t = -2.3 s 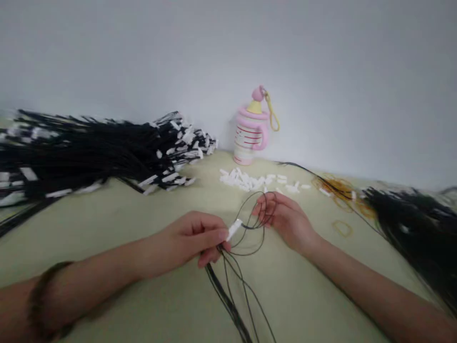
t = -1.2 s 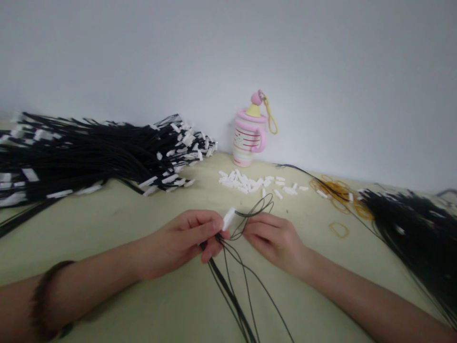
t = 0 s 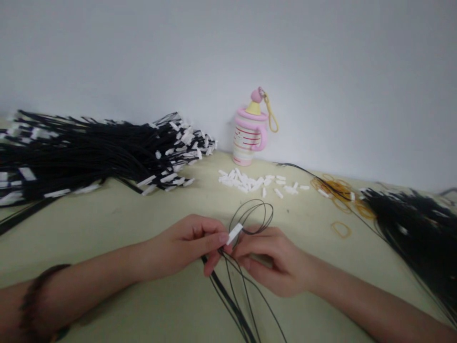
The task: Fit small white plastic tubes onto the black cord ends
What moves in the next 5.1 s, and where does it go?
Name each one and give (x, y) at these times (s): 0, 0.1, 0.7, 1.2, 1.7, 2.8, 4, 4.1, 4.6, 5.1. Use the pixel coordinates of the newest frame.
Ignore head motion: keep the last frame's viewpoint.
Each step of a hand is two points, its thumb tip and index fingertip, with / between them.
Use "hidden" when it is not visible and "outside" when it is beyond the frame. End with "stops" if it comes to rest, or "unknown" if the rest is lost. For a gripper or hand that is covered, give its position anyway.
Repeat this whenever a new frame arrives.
bunch of black cords with white tube tips: (228, 260) (228, 260) (228, 262) (228, 262) (228, 267) (226, 259) (221, 248) (221, 248) (221, 246) (230, 277)
left hand: (231, 238)/(227, 258) (232, 238)/(227, 260) (232, 239)/(228, 259) (232, 240)/(230, 259) (232, 244)/(230, 264) (230, 233)/(228, 253) (224, 219)/(222, 242) (224, 218)/(222, 242) (223, 219)/(222, 241) (232, 270)/(213, 295)
right hand: (247, 261)/(235, 268) (241, 268)/(236, 274) (247, 268)/(247, 267) (248, 270)/(246, 277) (246, 272)/(245, 278) (244, 261)/(234, 258) (276, 185)/(268, 182) (270, 194)/(261, 197) (269, 199)/(258, 195) (253, 211)/(243, 210)

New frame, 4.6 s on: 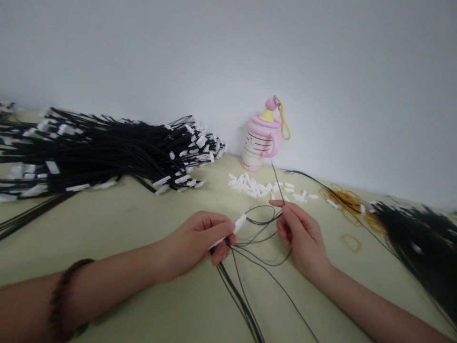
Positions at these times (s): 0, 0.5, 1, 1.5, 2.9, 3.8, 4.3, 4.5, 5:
bunch of black cords with white tube tips: (233, 252) (243, 284) (242, 283) (241, 283) (244, 284) stops
left hand: (237, 224)/(235, 246) (246, 277)/(226, 301) (245, 275)/(225, 297) (245, 275)/(228, 297) (250, 276)/(229, 298) stops
right hand: (283, 207)/(271, 202) (266, 218)/(254, 217) (259, 235)/(248, 223) (260, 233)/(250, 221) (260, 237)/(255, 234) stops

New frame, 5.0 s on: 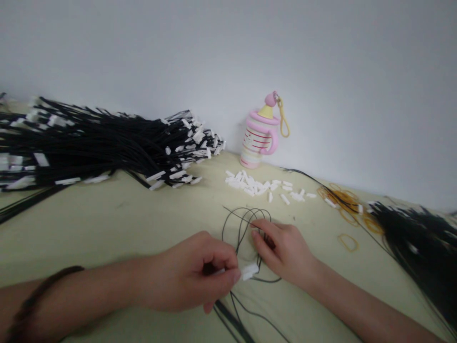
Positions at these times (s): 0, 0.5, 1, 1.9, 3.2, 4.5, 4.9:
right hand: (255, 235)/(250, 231) (255, 234)/(250, 232) (255, 236)/(250, 232) (255, 236)/(250, 232) (256, 233)/(250, 233) (255, 234)/(249, 235) (254, 233)/(252, 240)

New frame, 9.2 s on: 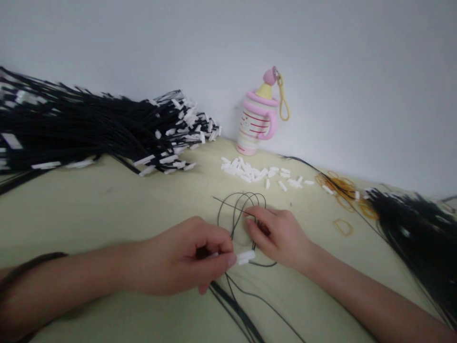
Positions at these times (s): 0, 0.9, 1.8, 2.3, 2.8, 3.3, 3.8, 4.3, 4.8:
bunch of black cords with white tube tips: (233, 269) (233, 268) (233, 272) (233, 271) (230, 265) (227, 255) (224, 242) (225, 232) (222, 223)
left hand: (237, 260)/(214, 281) (238, 258)/(216, 279) (239, 258)/(217, 279) (239, 259)/(217, 280) (239, 255)/(221, 268) (237, 243)/(225, 252) (232, 221)/(223, 236) (225, 203)/(222, 226) (215, 190)/(210, 212)
right hand: (249, 223)/(244, 220) (249, 222)/(244, 220) (250, 223)/(245, 219) (250, 223)/(245, 220) (248, 224)/(243, 227) (248, 224)/(246, 229) (261, 217)/(253, 233) (264, 226)/(264, 250) (267, 229)/(274, 255)

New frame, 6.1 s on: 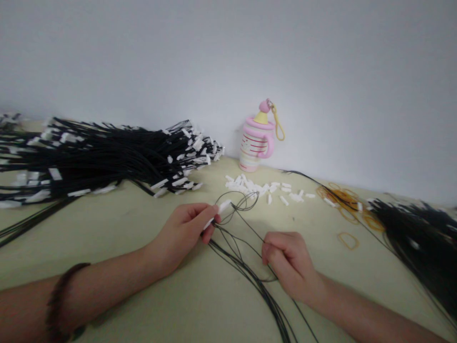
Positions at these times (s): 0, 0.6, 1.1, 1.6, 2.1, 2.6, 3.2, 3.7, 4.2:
bunch of black cords with white tube tips: (228, 240) (229, 251) (229, 260) (230, 261) (230, 262) (231, 263) (231, 272) stops
left hand: (221, 206)/(220, 227) (229, 222)/(224, 243) (231, 235)/(223, 255) (232, 235)/(223, 255) (233, 234)/(223, 254) (234, 236)/(226, 255) (237, 249)/(225, 267) (237, 246)/(225, 266) (239, 248)/(227, 269)
right hand: (268, 245)/(272, 270) (258, 243)/(263, 262) (254, 252)/(257, 264) (255, 254)/(259, 266) (255, 249)/(257, 264) (256, 248)/(258, 265) (260, 259)/(260, 272) (259, 257)/(256, 269) (258, 258)/(253, 270)

